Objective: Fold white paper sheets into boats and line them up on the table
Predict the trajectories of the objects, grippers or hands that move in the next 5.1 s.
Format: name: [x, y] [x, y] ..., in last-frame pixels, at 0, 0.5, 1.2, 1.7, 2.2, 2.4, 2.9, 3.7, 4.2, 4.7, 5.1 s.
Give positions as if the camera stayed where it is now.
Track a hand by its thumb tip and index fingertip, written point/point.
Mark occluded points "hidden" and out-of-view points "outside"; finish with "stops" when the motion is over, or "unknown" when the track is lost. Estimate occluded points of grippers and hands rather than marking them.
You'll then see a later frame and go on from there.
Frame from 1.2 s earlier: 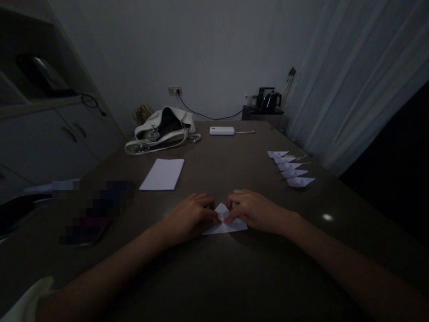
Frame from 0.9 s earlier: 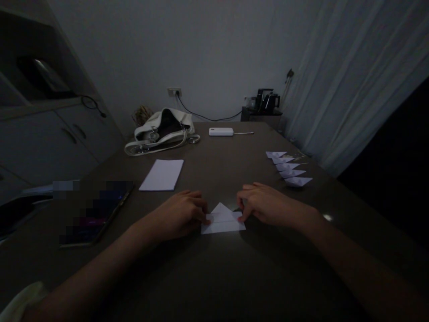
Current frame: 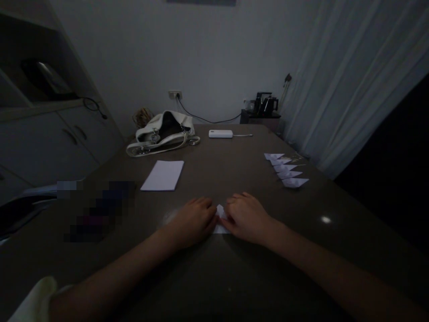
folded white paper sheet: [221, 221] [221, 222] [221, 222] [223, 218] [220, 205] [217, 203] [215, 198] [217, 203] [219, 204] [222, 204] [220, 208]
left hand: [215, 218]/[211, 220] [216, 220]/[210, 219] [205, 221]/[203, 212] [213, 218]/[211, 216] [215, 208]/[217, 200] [217, 211]/[215, 200] [215, 210]/[216, 191] [215, 212]/[222, 196] [218, 210]/[222, 210] [217, 204]/[220, 218] [218, 204]/[219, 221]
right hand: [220, 219]/[231, 220] [222, 221]/[228, 214] [244, 224]/[244, 213] [230, 215]/[231, 210] [226, 202]/[226, 198] [224, 208]/[221, 201] [225, 208]/[221, 198] [222, 208]/[219, 199] [223, 205]/[221, 201] [224, 198]/[223, 197] [224, 196]/[223, 197]

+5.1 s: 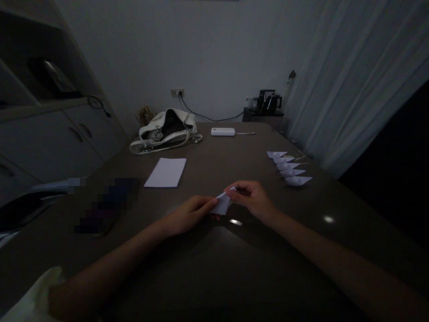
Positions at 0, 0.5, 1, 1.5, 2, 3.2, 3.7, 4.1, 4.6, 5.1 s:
folded white paper sheet: [222, 204] [214, 220] [216, 227] [219, 219] [222, 211] [225, 208] [225, 201] [228, 196] [227, 195] [222, 201]
left hand: [220, 200]/[221, 217] [223, 206]/[216, 225] [225, 210]/[216, 228] [224, 210]/[217, 227] [223, 209]/[225, 226] [220, 209]/[213, 223] [217, 204]/[215, 218] [214, 200]/[210, 215] [215, 199]/[212, 214] [219, 208]/[221, 191]
right hand: [226, 192]/[225, 193] [221, 204]/[220, 207] [222, 203]/[221, 212] [224, 197]/[221, 206] [230, 189]/[226, 197] [231, 188]/[228, 196] [233, 183]/[232, 191] [237, 177]/[239, 186] [238, 176]/[238, 186] [228, 184]/[231, 197]

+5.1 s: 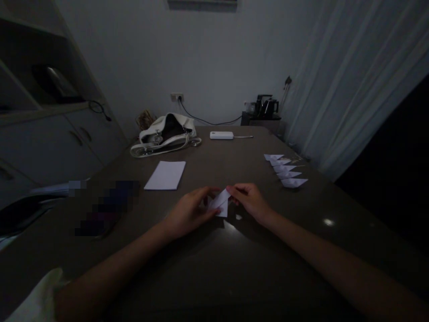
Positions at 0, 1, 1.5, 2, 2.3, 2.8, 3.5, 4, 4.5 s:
folded white paper sheet: [221, 203] [220, 211] [222, 214] [227, 216] [229, 213] [228, 211] [219, 191] stops
left hand: [218, 210]/[220, 193] [218, 202]/[218, 191] [219, 197]/[217, 197] [217, 198]/[216, 206] [218, 203]/[216, 208] [218, 200]/[216, 206] [211, 193]/[209, 195] stops
right hand: [227, 186]/[230, 198] [221, 200]/[219, 193] [221, 201]/[217, 195] [221, 205]/[217, 201] [221, 203]/[221, 193] [221, 202]/[222, 189] [227, 189]/[230, 183] [230, 187]/[232, 184] [230, 189]/[228, 191]

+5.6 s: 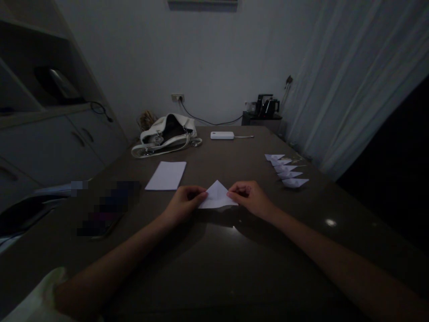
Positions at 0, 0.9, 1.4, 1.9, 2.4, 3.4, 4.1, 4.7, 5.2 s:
folded white paper sheet: [218, 196] [218, 195] [219, 190] [219, 190] [218, 186] [220, 195] [218, 198] [222, 194] [222, 191]
left hand: [211, 194]/[209, 198] [210, 192]/[209, 197] [208, 189]/[205, 196] [206, 188]/[205, 194] [204, 187]/[203, 192] [210, 194]/[209, 197] [210, 194]/[209, 198] [210, 194]/[211, 193] [210, 199]/[210, 194]

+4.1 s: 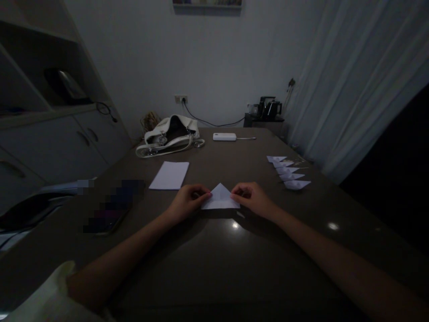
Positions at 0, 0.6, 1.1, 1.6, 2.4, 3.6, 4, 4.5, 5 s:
folded white paper sheet: [221, 198] [224, 194] [224, 191] [219, 187] [220, 188] [221, 197] [229, 193] [228, 202] [229, 200]
left hand: [212, 194]/[211, 198] [213, 193]/[213, 193] [213, 199]/[213, 193] [211, 192]/[209, 190] [211, 192]/[210, 187] [214, 193]/[215, 196] [212, 203]/[219, 189] [212, 207]/[223, 203] [217, 213]/[224, 207]
right hand: [231, 196]/[231, 198] [233, 191]/[235, 193] [233, 191]/[234, 193] [230, 195]/[229, 184] [231, 192]/[230, 184] [231, 190]/[234, 196] [237, 183]/[239, 188] [232, 190]/[235, 195] [229, 196]/[232, 193]

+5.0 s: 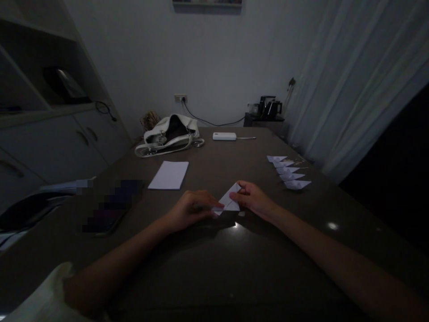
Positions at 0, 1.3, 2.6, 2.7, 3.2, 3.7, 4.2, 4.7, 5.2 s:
folded white paper sheet: [229, 200] [227, 201] [219, 201] [219, 201] [215, 202] [216, 206] [217, 202] stops
left hand: [217, 214]/[223, 208] [214, 201]/[214, 203] [211, 196]/[211, 198] [211, 194]/[210, 197] [210, 190]/[204, 198] [213, 194]/[206, 201] stops
right hand: [229, 196]/[232, 193] [228, 200]/[235, 194] [231, 202]/[224, 196] [232, 203]/[225, 196] [228, 210]/[219, 205] [227, 210]/[222, 204] [228, 204]/[227, 195] [228, 204]/[230, 200] [227, 197]/[230, 197]

